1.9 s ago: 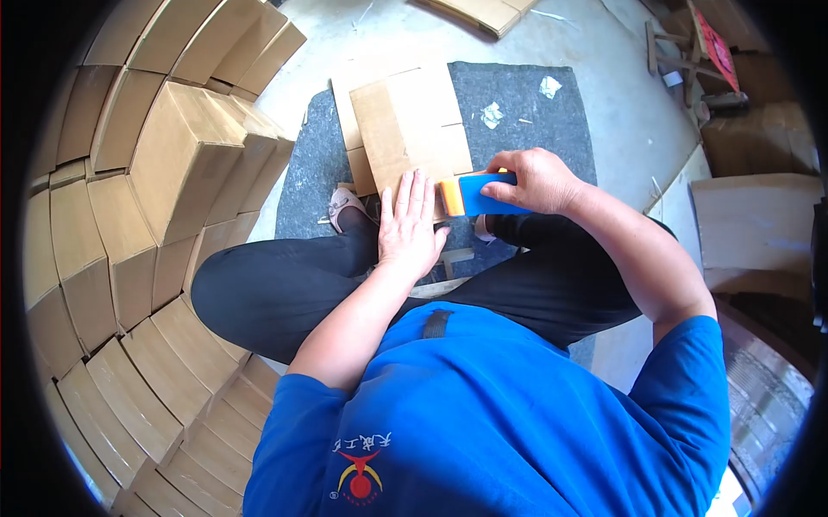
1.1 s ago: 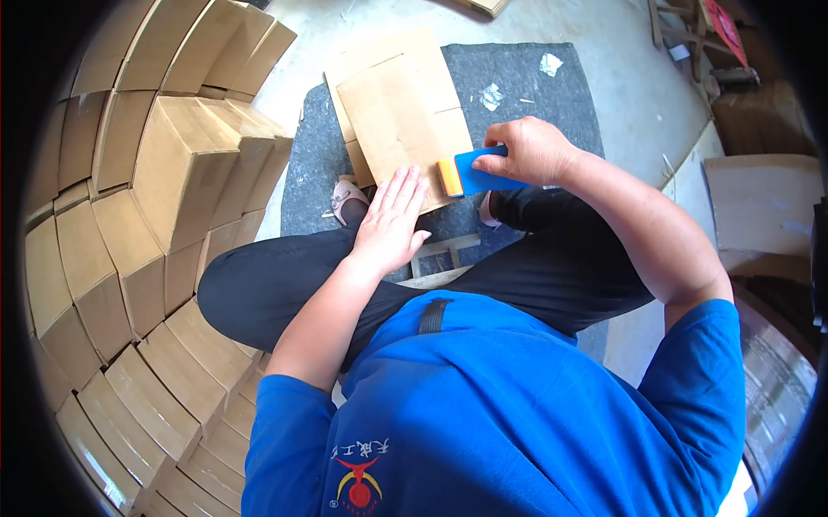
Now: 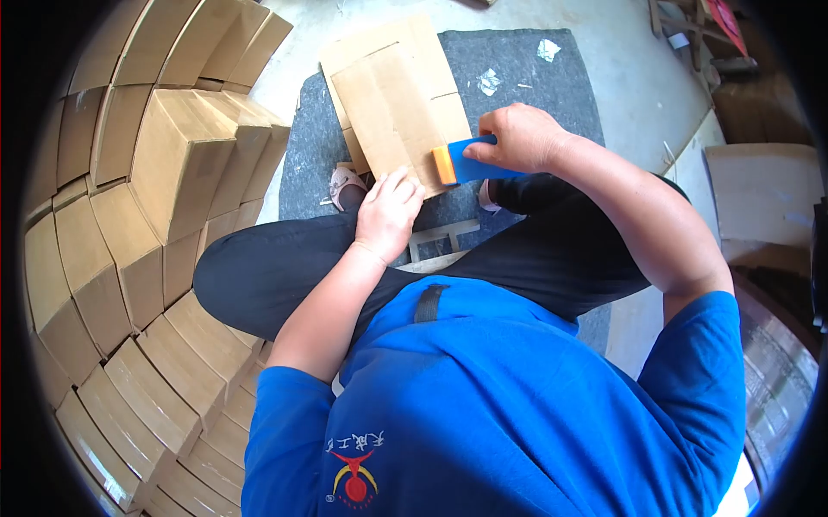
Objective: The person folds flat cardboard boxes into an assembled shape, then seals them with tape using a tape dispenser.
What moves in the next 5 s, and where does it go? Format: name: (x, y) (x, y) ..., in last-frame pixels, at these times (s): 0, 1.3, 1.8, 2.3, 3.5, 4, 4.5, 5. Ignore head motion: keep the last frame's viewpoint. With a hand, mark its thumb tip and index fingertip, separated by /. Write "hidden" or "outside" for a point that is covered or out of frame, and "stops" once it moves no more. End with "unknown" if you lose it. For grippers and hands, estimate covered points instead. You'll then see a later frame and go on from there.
blue and orange tape dispenser: (481, 160) (480, 161) (481, 157) (482, 159) (550, 137) (510, 149) (507, 175) (536, 117)
left hand: (415, 204)/(423, 189) (413, 206)/(421, 189) (416, 207)/(422, 191) (411, 209)/(417, 178) (457, 189)/(426, 137) (456, 189)/(426, 136) (381, 108)/(361, 79) (340, 106)/(311, 116)
right hand: (472, 152)/(492, 137) (470, 156)/(488, 136) (474, 148)/(490, 136) (474, 151)/(489, 136) (550, 129)/(555, 114) (472, 166)/(466, 142) (476, 206)/(474, 201) (491, 133)/(495, 110)

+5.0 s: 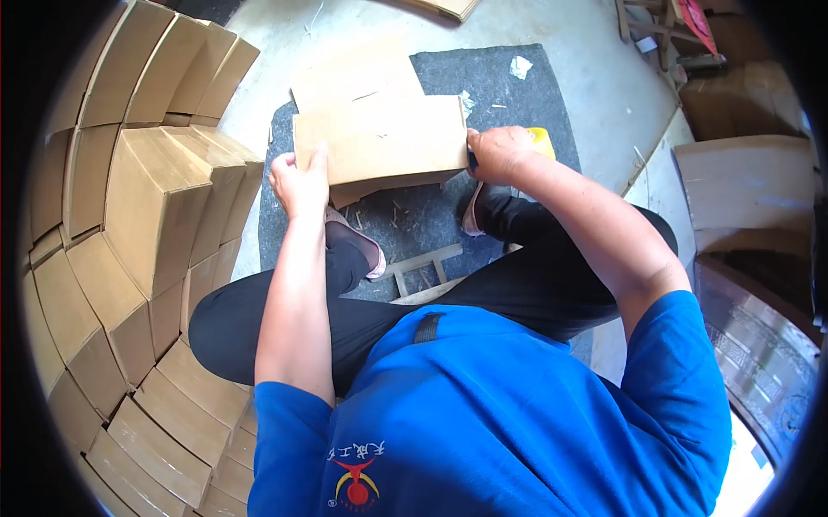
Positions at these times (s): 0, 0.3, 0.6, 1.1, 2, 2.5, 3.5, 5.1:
brown cardboard box: (380, 142) (388, 160) (389, 160) (395, 164) (387, 168) (392, 165) (378, 160) (478, 123)
blue and orange tape dispenser: (520, 149) (537, 162) (525, 191) (528, 201) (529, 164) (524, 181) (507, 168) (559, 111)
left hand: (322, 146)/(290, 156) (366, 170)/(352, 146) (445, 182)/(449, 152) (459, 180)/(469, 155) (440, 189)/(433, 156) (354, 172)/(304, 147) (319, 169)/(300, 173) (387, 178)/(401, 168)
right hand: (476, 168)/(479, 142) (495, 176)/(498, 158) (484, 202)/(461, 163) (486, 216)/(478, 171) (485, 179)/(456, 144) (490, 184)/(493, 136) (474, 176)/(470, 128) (549, 121)/(551, 97)

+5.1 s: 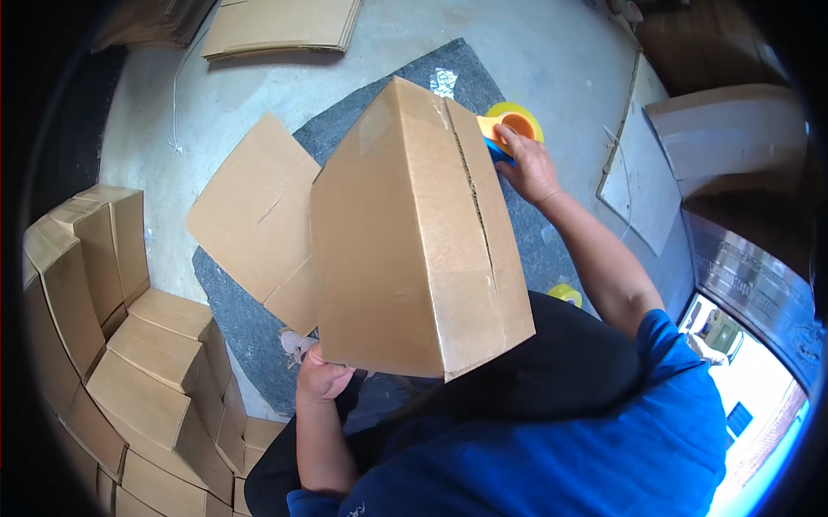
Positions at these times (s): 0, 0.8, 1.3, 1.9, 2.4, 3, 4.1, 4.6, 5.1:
brown cardboard box: (414, 233) (411, 223) (373, 299) (379, 307) (360, 306) (351, 311) (372, 323) stops
blue and orange tape dispenser: (510, 133) (498, 148) stops
right hand: (502, 164)/(498, 130) (451, 101)/(432, 110) (394, 137)/(370, 142) (396, 147)/(375, 150) (382, 136)/(353, 141) (357, 146)/(339, 162) (370, 183)/(369, 202) (372, 180)/(376, 202) (372, 177)/(369, 201)

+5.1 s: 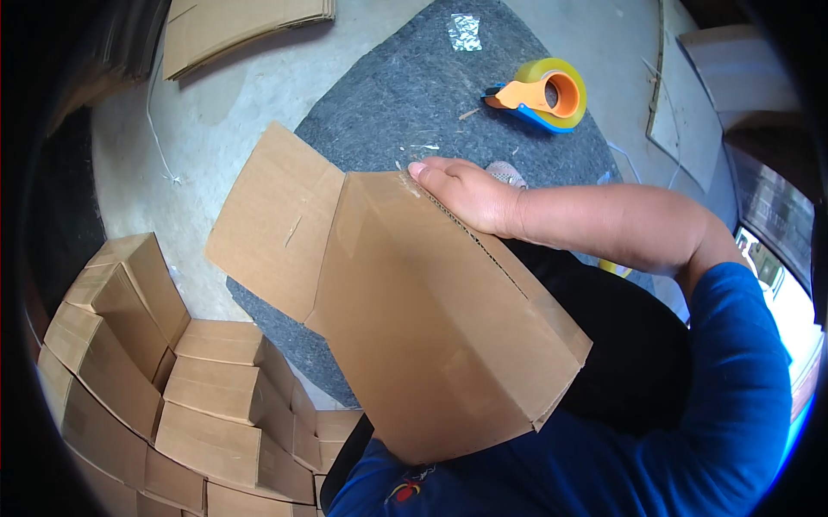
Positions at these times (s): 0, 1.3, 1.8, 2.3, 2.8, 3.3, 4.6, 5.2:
brown cardboard box: (440, 317) (417, 323) (423, 321) (434, 315) (419, 318) (422, 314) (372, 363) (380, 428)
left hand: (356, 279)/(373, 270) (335, 277)/(353, 267) (339, 273)/(357, 264) (336, 272)/(354, 263) (332, 266)/(350, 256) (322, 256)/(341, 245) unknown
right hand: (411, 167)/(410, 190) (384, 176)/(372, 184) (394, 171)/(385, 181) (393, 175)/(396, 180) (388, 176)/(377, 181) (383, 167)/(374, 184) (322, 206)/(327, 202) (305, 402)/(273, 359)

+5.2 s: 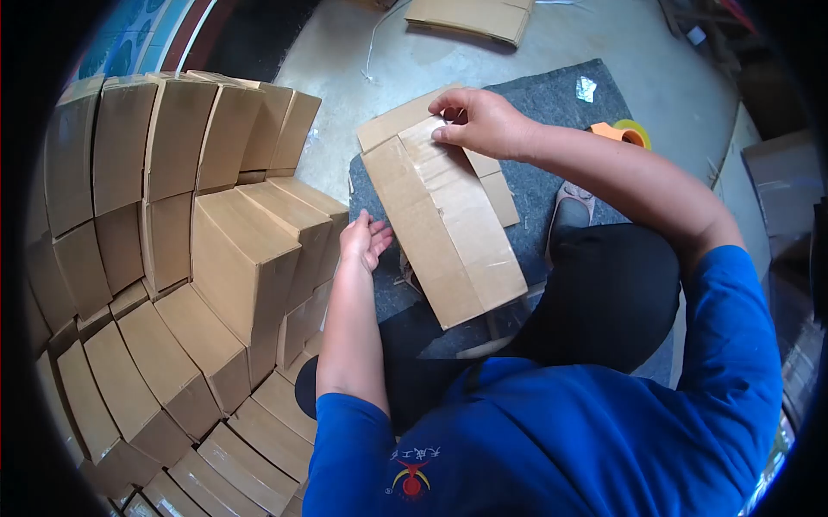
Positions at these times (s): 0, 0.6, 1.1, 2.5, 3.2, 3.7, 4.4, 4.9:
brown cardboard box: (442, 222) (456, 217) (458, 217) (468, 177) (456, 191) (455, 191) (456, 199) (455, 203)
left hand: (364, 208)/(373, 216) (452, 213)/(383, 204) (419, 172)/(358, 164) (362, 227)/(379, 217) (395, 244)/(379, 230) (386, 226)/(385, 235) (376, 228)/(381, 229) (370, 234)/(383, 231)
right hand: (438, 136)/(436, 115) (465, 214)/(435, 148) (479, 234)/(465, 162) (548, 136)/(546, 124) (514, 157)/(513, 143) (506, 158)/(516, 144) (588, 117)/(596, 113) (610, 160)/(623, 149)

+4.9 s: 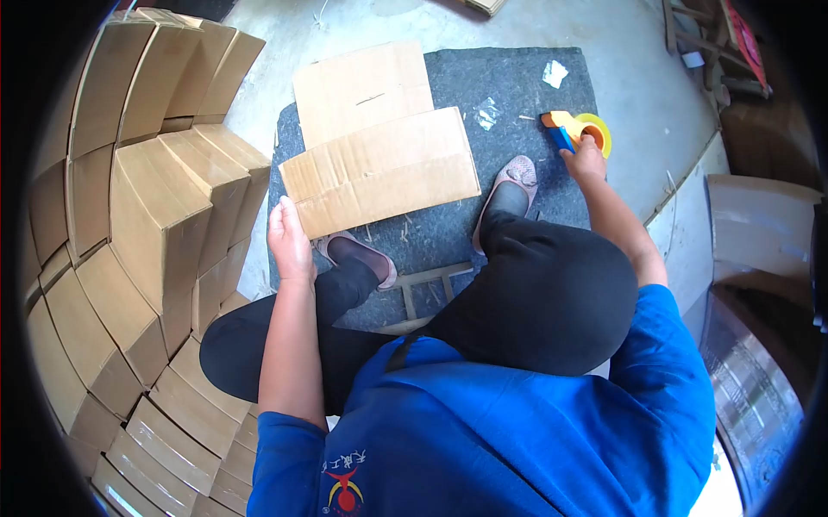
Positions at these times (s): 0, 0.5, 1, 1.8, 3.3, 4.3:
brown cardboard box: (380, 172) (377, 167) (377, 167) (377, 167) (351, 193) (301, 233)
blue and orange tape dispenser: (577, 136) (580, 128) (484, 317) (387, 209) (354, 182) (339, 185)
left hand: (282, 199)/(297, 195) (288, 202)/(281, 189) (334, 357)/(383, 329) (255, 220)/(256, 219) (269, 195)/(271, 195) (306, 203)/(300, 211)
right hand: (564, 151)/(581, 143) (604, 152)/(596, 136) (526, 380)/(514, 297) (352, 227)/(410, 183) (328, 240)/(299, 227) (308, 203)/(317, 165)

